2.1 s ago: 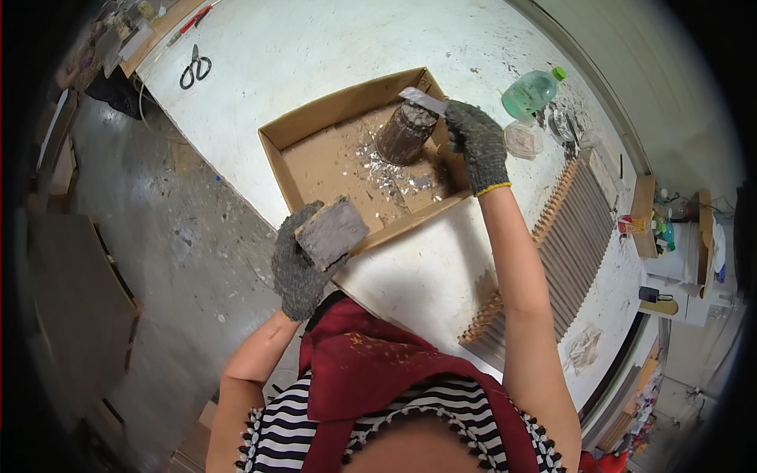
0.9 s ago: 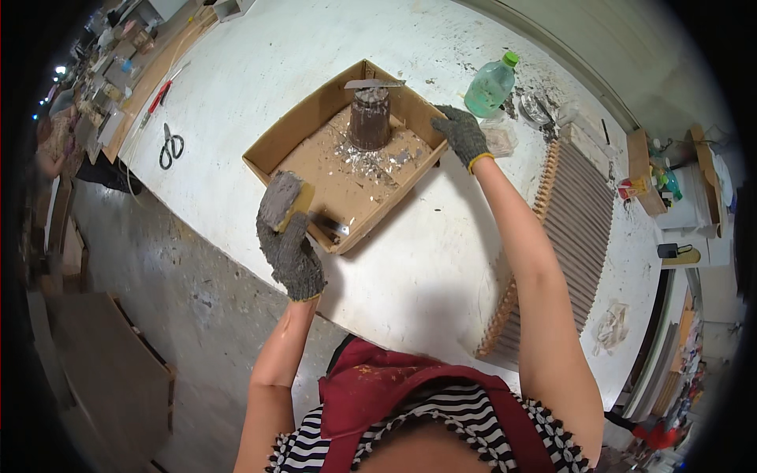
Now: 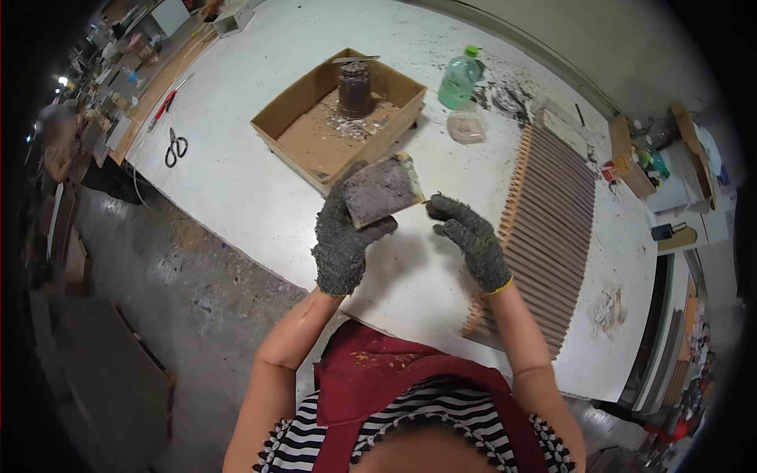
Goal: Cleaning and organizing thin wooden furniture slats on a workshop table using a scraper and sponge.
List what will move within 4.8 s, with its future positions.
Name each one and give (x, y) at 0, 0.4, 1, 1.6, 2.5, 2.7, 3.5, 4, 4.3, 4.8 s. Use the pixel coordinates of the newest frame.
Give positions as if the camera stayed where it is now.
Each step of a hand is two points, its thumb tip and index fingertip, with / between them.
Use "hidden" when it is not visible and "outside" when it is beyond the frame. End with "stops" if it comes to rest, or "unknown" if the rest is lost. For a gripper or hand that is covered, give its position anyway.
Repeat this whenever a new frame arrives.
yellow and gray sanding sponge: (382, 190) (520, 306) (563, 316) (541, 325) (522, 339) (551, 314) (563, 321) (574, 323) (524, 333) (538, 341)
left hand: (397, 223)/(364, 170) (511, 311)/(532, 284) (483, 323)/(480, 287) (486, 330)/(482, 289) (486, 331)/(496, 293) stops
right hand: (449, 221)/(438, 198) (550, 289)/(517, 279) (580, 316)/(561, 299) (534, 334)/(551, 311) (526, 341)/(532, 318) (549, 321)/(556, 302) (558, 328)/(573, 311) (563, 329)/(582, 313) (519, 345)/(536, 320) (532, 350)/(554, 329)

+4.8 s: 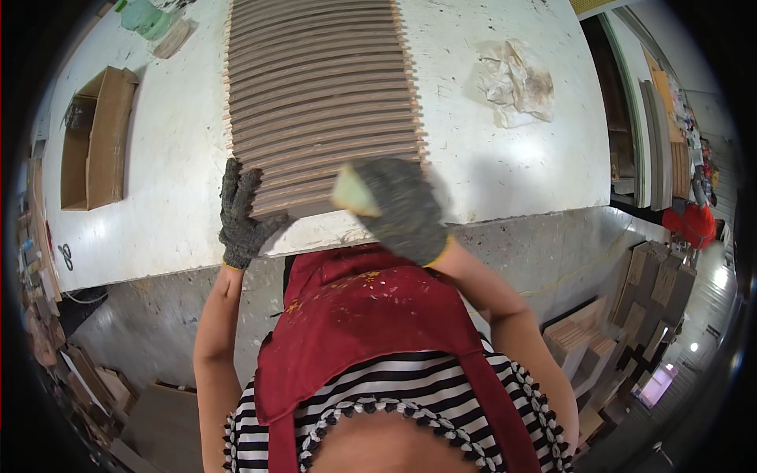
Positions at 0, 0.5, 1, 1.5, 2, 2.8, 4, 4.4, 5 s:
yellow and gray sanding sponge: (356, 190) (450, 156) (364, 122) (282, 168) (244, 212) (249, 78) (285, 163) (404, 39) (373, 87)
left hand: (288, 214)/(255, 170) (285, 218)/(243, 171) (290, 214)/(234, 183) (286, 213)/(233, 183) (294, 214)/(236, 184) (290, 215)/(230, 185) (288, 217)/(237, 163) stops
right hand: (364, 206)/(369, 159) (443, 169)/(459, 132) (368, 134)/(362, 102) (296, 173)/(272, 146) (258, 202)/(229, 186) (254, 86)/(242, 60) (302, 168)/(278, 136) (399, 49)/(408, 16) (375, 105)/(370, 68)

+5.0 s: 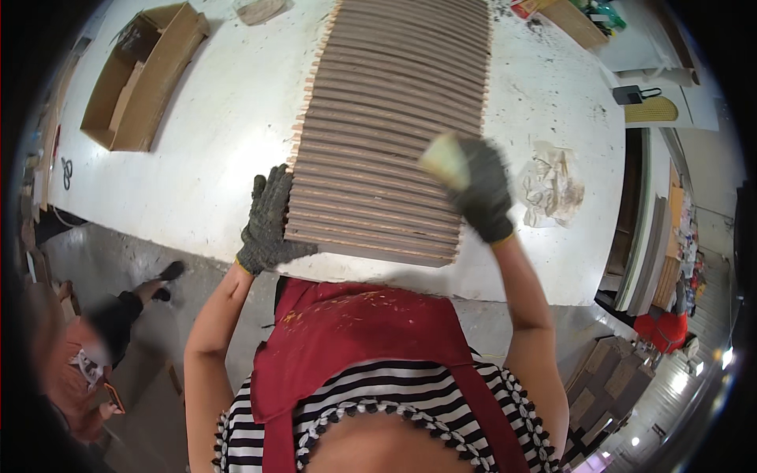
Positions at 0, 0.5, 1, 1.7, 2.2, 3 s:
yellow and gray sanding sponge: (445, 161) (476, 159) (485, 81) (336, 126) (317, 112) (435, 67)
left hand: (318, 241)/(289, 175) (316, 241)/(289, 177) (317, 239)/(288, 174) (319, 249)/(294, 178) (320, 252)/(293, 181) (300, 209)/(279, 170)
right hand: (438, 176)/(450, 143) (468, 175)/(475, 147) (471, 87)/(487, 65) (343, 136)/(332, 100) (322, 126)/(310, 88) (432, 74)/(443, 64)

